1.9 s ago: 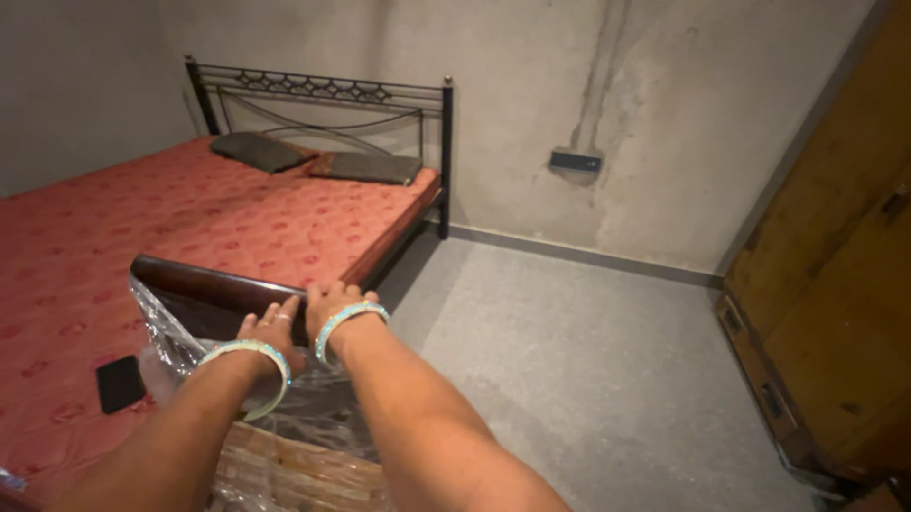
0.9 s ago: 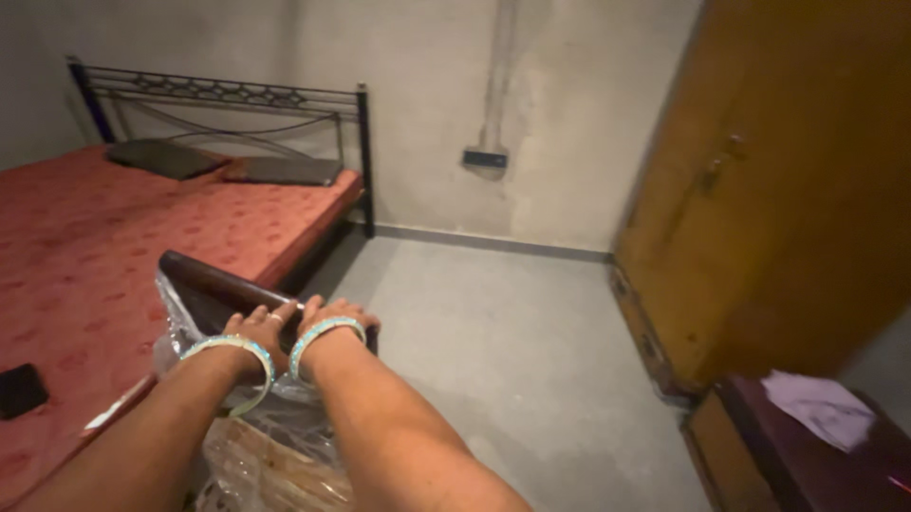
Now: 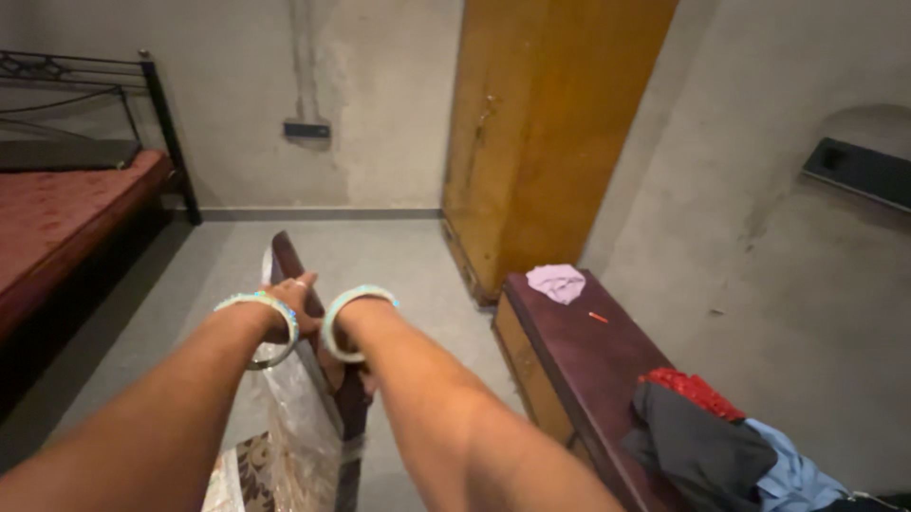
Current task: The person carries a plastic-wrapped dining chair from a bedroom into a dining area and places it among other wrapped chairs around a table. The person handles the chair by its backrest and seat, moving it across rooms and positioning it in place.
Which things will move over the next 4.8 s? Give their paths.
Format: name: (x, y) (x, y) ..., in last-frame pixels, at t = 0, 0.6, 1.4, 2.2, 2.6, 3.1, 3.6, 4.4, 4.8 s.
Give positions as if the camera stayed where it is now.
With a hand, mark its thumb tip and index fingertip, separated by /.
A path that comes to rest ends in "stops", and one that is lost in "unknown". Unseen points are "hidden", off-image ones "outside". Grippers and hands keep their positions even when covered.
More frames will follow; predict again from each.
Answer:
plastic-wrapped dark wooden dining chair: (302, 398) (327, 435) outside outside outside outside hidden hidden hidden
left hand: (323, 327)/(307, 272) (342, 347)/(288, 313) (359, 443)/(327, 400) outside outside outside unknown
right hand: (333, 352)/(341, 347) (335, 333)/(346, 323) (388, 385)/(339, 366) outside outside outside unknown

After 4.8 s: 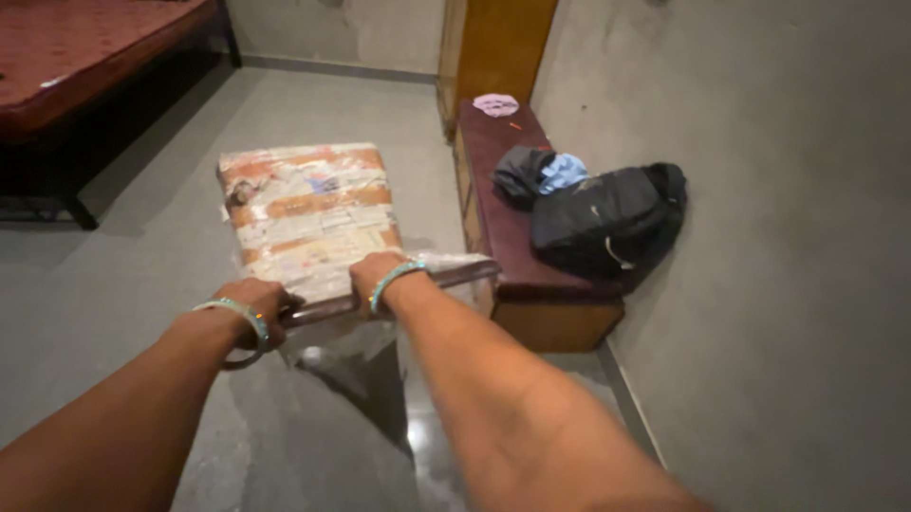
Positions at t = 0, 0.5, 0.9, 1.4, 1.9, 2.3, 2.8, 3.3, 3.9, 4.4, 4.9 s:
plastic-wrapped dark wooden dining chair: (327, 263) (327, 370) outside outside hidden hidden hidden hidden hidden hidden hidden
left hand: (272, 330)/(295, 310) (229, 470)/(269, 426) outside outside unknown
right hand: (368, 309)/(367, 294) (370, 434)/(369, 402) outside outside unknown

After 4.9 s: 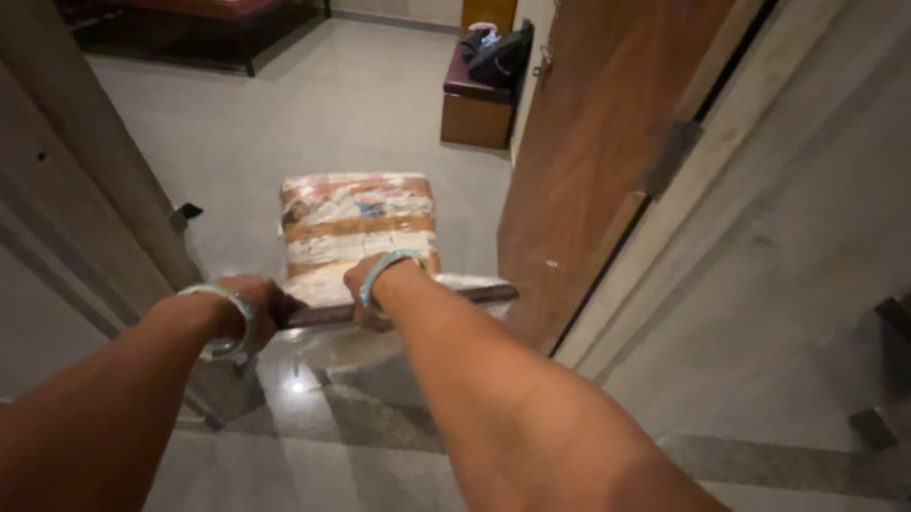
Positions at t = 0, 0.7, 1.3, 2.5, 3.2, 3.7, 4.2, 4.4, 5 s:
plastic-wrapped dark wooden dining chair: (359, 270) (617, 499) outside outside outside outside outside outside outside
left hand: (266, 325)/(295, 317) outside outside outside outside outside outside outside outside
right hand: (395, 322)/(380, 309) outside outside outside outside outside outside outside unknown

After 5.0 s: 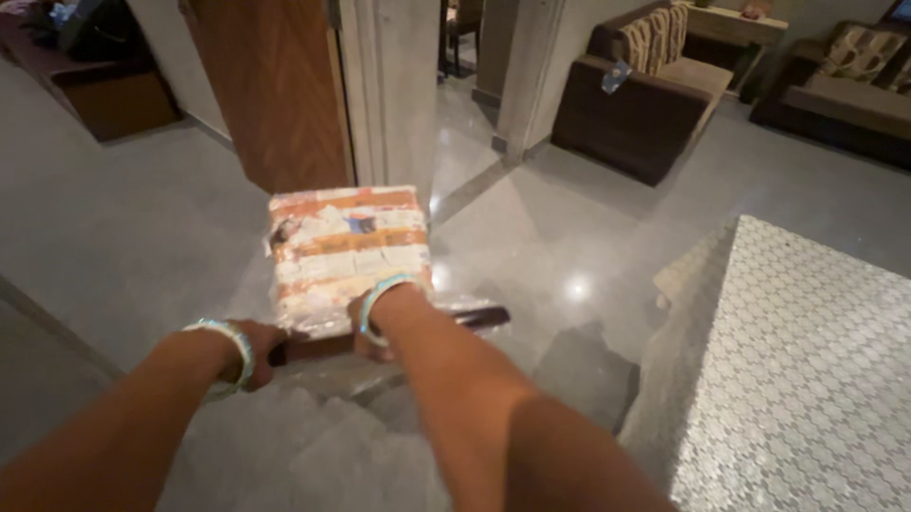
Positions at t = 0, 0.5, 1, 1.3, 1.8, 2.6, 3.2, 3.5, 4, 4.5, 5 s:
plastic-wrapped dark wooden dining chair: (350, 292) (345, 360) (299, 431) (284, 407) (291, 343) (315, 281) (310, 257) (350, 229) (432, 180) (479, 139) (506, 100)
left hand: (259, 378)/(284, 357) (196, 462)/(281, 418) outside/(174, 477) (134, 432)/(190, 411) (222, 288)/(249, 273) (278, 225)/(296, 212) (289, 205)/(310, 194) (333, 178)/(348, 170) (415, 136)/(426, 130) (465, 103)/(472, 98) (493, 72)/(495, 69)
right hand: (386, 353)/(374, 339) (353, 452)/(346, 424) outside/(282, 500) (252, 489)/(272, 449) (315, 322)/(333, 305) (357, 245)/(373, 229) (341, 229)/(372, 211) (380, 200)/(404, 186) (456, 153)/(471, 144) (500, 113)/(509, 105) (521, 82)/(533, 75)

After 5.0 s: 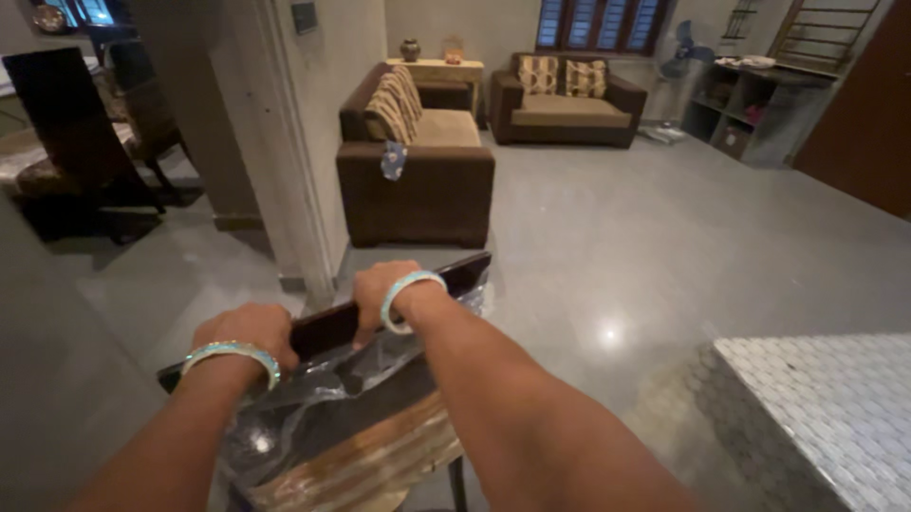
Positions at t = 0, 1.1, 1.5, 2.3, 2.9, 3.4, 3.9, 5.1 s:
plastic-wrapped dark wooden dining chair: (349, 405) (291, 223) (276, 211) (300, 204) (269, 190) (187, 176) (117, 166) outside
left hand: (283, 366)/(280, 342) (240, 203)/(242, 199) (223, 191)/(225, 187) (248, 198)/(235, 192) (226, 178)/(213, 179) (147, 164)/(128, 164) (75, 152)/(54, 149) outside
right hand: (361, 351)/(370, 313) (293, 192)/(290, 181) (272, 178)/(270, 170) (278, 168)/(273, 172) (258, 169)/(245, 162) (180, 156)/(172, 147) (111, 146)/(106, 140) outside

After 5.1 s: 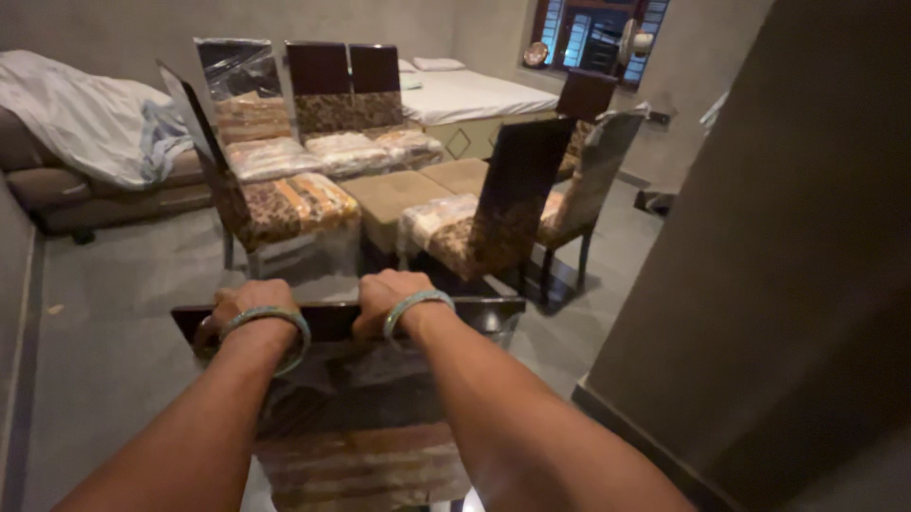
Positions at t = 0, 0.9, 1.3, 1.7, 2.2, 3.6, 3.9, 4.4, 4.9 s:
plastic-wrapped dark wooden dining chair: (353, 402) (303, 264) (299, 236) (295, 219) (287, 201) (265, 180) (258, 182) (233, 173) (228, 167)
left hand: (287, 314)/(276, 301) (279, 186)/(254, 215) (281, 169)/(281, 191) (268, 153)/(264, 174) (260, 140)/(263, 160) (249, 126)/(245, 139) (244, 129)/(239, 141) (232, 127)/(225, 137) (231, 122)/(221, 131)
right hand: (365, 339)/(377, 319) (288, 206)/(307, 202) (279, 184)/(297, 183) (261, 173)/(280, 171) (256, 164)/(276, 163) (236, 143)/(249, 143) (233, 143)/(246, 145) (224, 138)/(233, 136) (218, 131)/(225, 128)

